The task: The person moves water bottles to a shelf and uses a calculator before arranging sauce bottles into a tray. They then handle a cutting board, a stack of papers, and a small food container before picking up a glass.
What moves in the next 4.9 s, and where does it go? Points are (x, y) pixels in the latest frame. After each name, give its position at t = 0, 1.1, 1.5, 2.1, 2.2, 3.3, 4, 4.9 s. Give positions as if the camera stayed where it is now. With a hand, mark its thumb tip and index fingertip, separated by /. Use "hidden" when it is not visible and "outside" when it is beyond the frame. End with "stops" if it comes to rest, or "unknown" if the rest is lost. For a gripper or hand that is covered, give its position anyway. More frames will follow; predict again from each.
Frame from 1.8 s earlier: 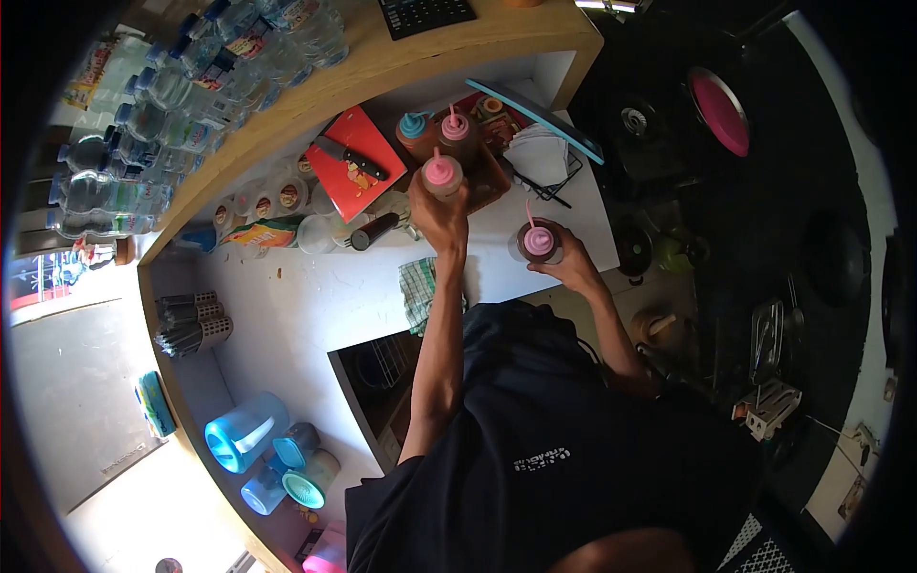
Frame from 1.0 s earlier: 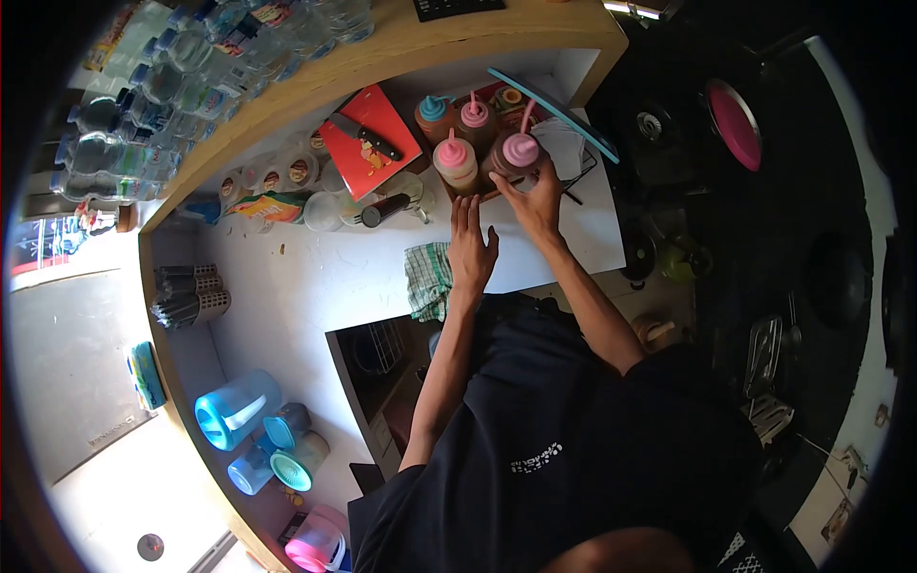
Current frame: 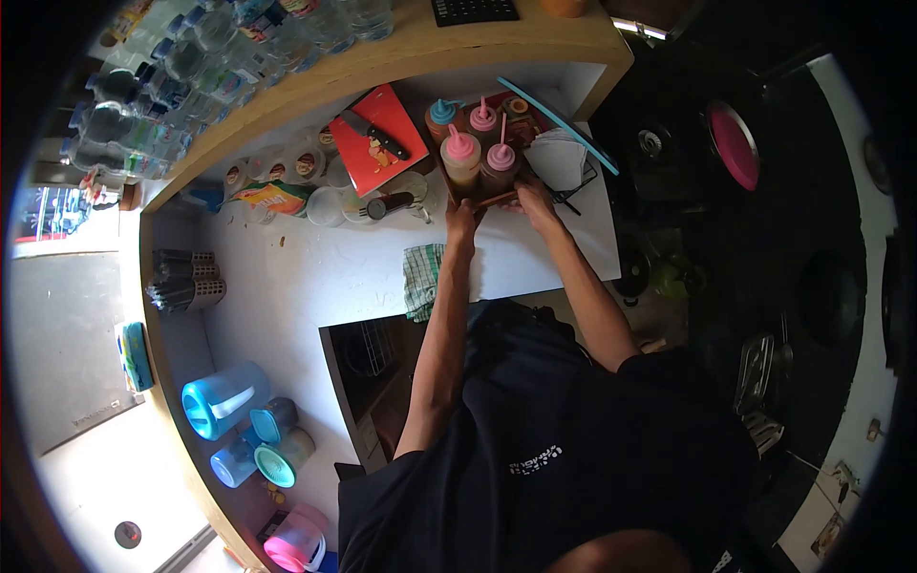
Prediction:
pink-capped squeeze bottle of pale sauce: (461, 158) (447, 324) (352, 451) (335, 539) (332, 542) (297, 520) stops
pink-capped squeeze bottle of dark sauce: (499, 163) (521, 329) (410, 422) (347, 512) (341, 516) (301, 506) stops
brown plastic basket with sauce bottles: (480, 163) (464, 296) (364, 415) (343, 513) (340, 517) (309, 495) stops
left hand: (468, 199)/(464, 182) (472, 356)/(446, 319) (400, 449)/(363, 428) (376, 531)/(353, 523) (371, 531)/(349, 525) (350, 511)/(350, 500) (347, 404)/(352, 391) (412, 306)/(419, 297)
right hand: (513, 176)/(506, 171) (523, 326)/(515, 305) (422, 413)/(402, 398) (365, 496)/(345, 490) (362, 501)/(342, 495) (345, 457)/(347, 453) (542, 291)/(537, 288) (627, 162)/(626, 146)

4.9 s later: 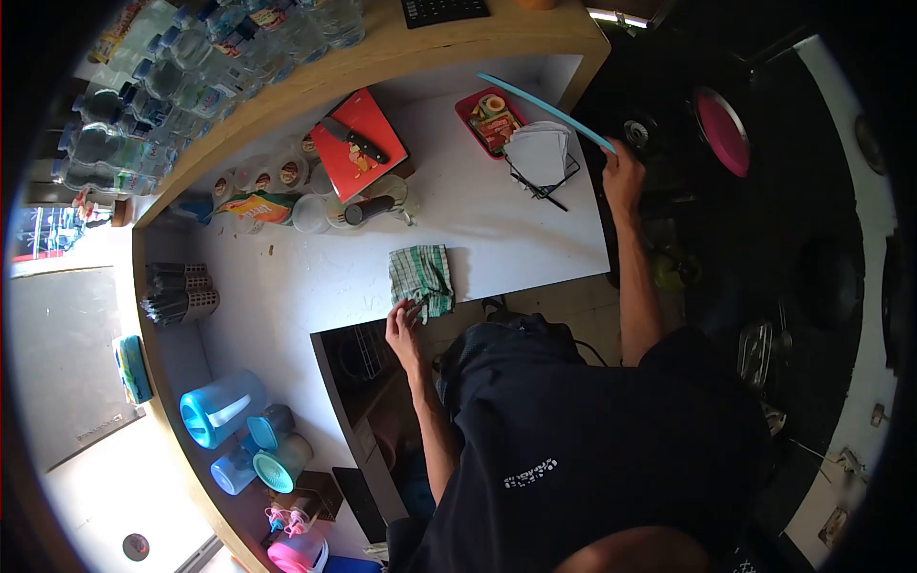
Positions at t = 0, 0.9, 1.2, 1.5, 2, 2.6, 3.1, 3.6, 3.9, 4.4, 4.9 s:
white cutting board with teal rim: (552, 110) (346, 239) (318, 436) (369, 517) (379, 538) (362, 524) stops
left hand: (398, 309)/(405, 300) (404, 381)/(388, 364) (396, 491)/(391, 475) (423, 540)/(421, 526) (415, 551)/(418, 541) (393, 539)/(400, 530) (438, 499)/(449, 487) (421, 450)/(430, 449) (395, 382)/(407, 385) (523, 191)/(515, 186) (520, 188)/(512, 180)
right hand: (609, 154)/(607, 137) (515, 266)/(496, 230) (391, 401)/(385, 391) (393, 492)/(397, 480) (402, 518)/(402, 510) (388, 511)/(389, 504) (359, 451)/(365, 447) (485, 342)/(481, 344) (523, 254)/(517, 259) (572, 166)/(575, 156) (571, 169)/(569, 160)

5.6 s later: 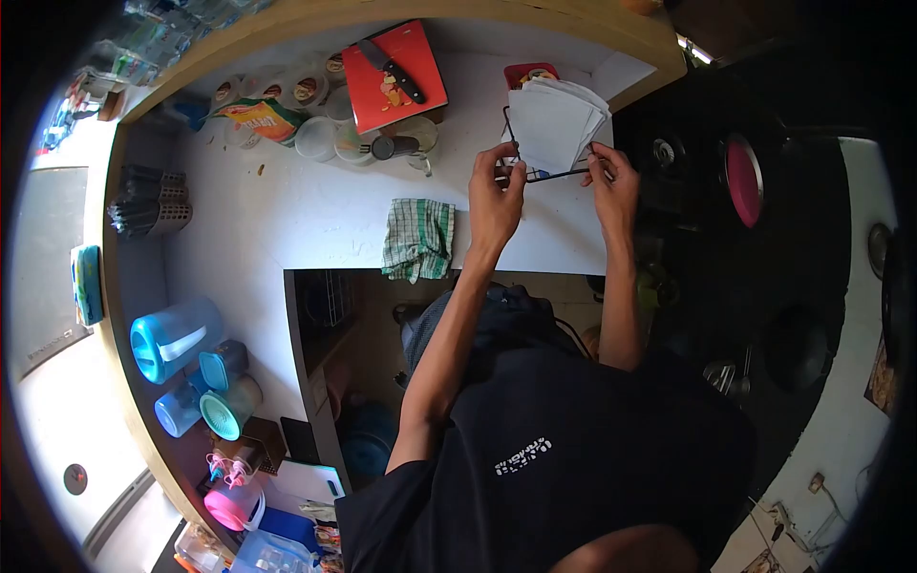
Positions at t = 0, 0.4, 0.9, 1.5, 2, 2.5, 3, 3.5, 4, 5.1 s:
black wire holder with white papers: (553, 129) (505, 177) (334, 308) (285, 441) (284, 468) stops
left hand: (523, 164)/(514, 149) (476, 231)/(464, 213) (341, 358)/(329, 347) (312, 459)/(301, 458) (311, 481)/(301, 479) (303, 484)/(298, 481) (312, 485)/(309, 487) (336, 330)/(340, 321) (479, 222)/(485, 218) (324, 429)/(308, 427)
right hand: (591, 157)/(590, 147) (550, 198)/(553, 187) (379, 295)/(377, 280) (301, 425)/(298, 421) (293, 456)/(289, 454) (296, 460)/(293, 456) (290, 392)/(295, 388) (446, 227)/(452, 222) (512, 208)/(519, 204) (320, 450)/(310, 445)

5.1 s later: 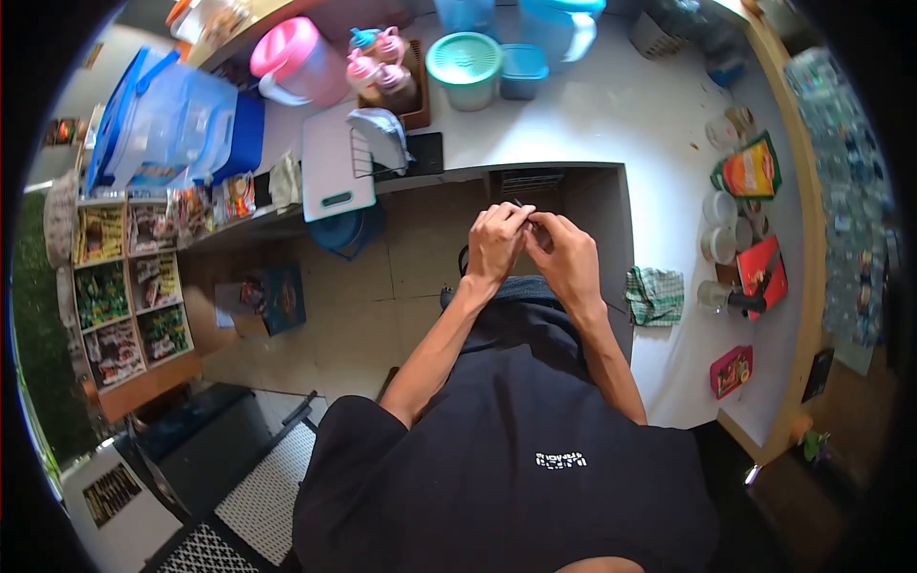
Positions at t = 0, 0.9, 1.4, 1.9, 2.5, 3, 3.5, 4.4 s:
small pink tray of food packets: (731, 371) (731, 371) (731, 371) (731, 371) (731, 371) (729, 383) (663, 341) (361, 285)
left hand: (525, 225)/(531, 207) (370, 217)/(374, 210) (465, 241)/(461, 229) (640, 317)/(636, 310) (719, 371)/(719, 362) (717, 379)/(724, 365) (637, 362)/(643, 337) (362, 329)/(353, 311)
right hand: (532, 233)/(535, 218) (401, 156)/(405, 147) (620, 268)/(612, 270) (678, 388)/(673, 385) (716, 397)/(718, 394) (712, 407)/(715, 400) (658, 378)/(663, 365) (399, 303)/(397, 289)

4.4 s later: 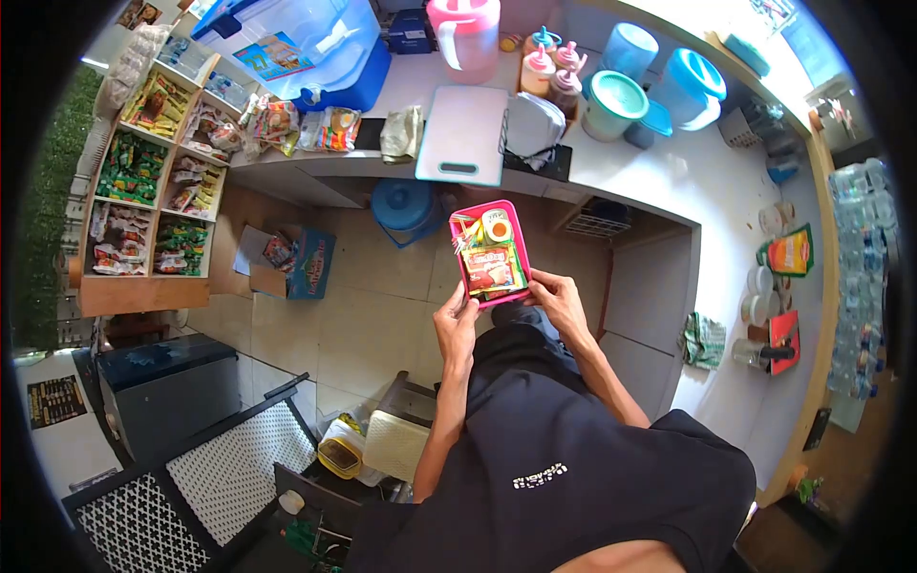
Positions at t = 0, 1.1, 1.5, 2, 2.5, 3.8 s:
small pink tray of food packets: (490, 254) (483, 105) (485, 104) (485, 104) (485, 104) hidden
left hand: (475, 298)/(465, 279) (459, 124)/(456, 116) (449, 124)/(449, 123) (478, 189)/(475, 198) (600, 238)/(600, 245) (763, 361)/(770, 345)
right hand: (530, 281)/(525, 268) (467, 140)/(463, 143) (499, 178)/(486, 191) (484, 370)/(477, 375) (543, 398)/(538, 393) (748, 356)/(758, 368)

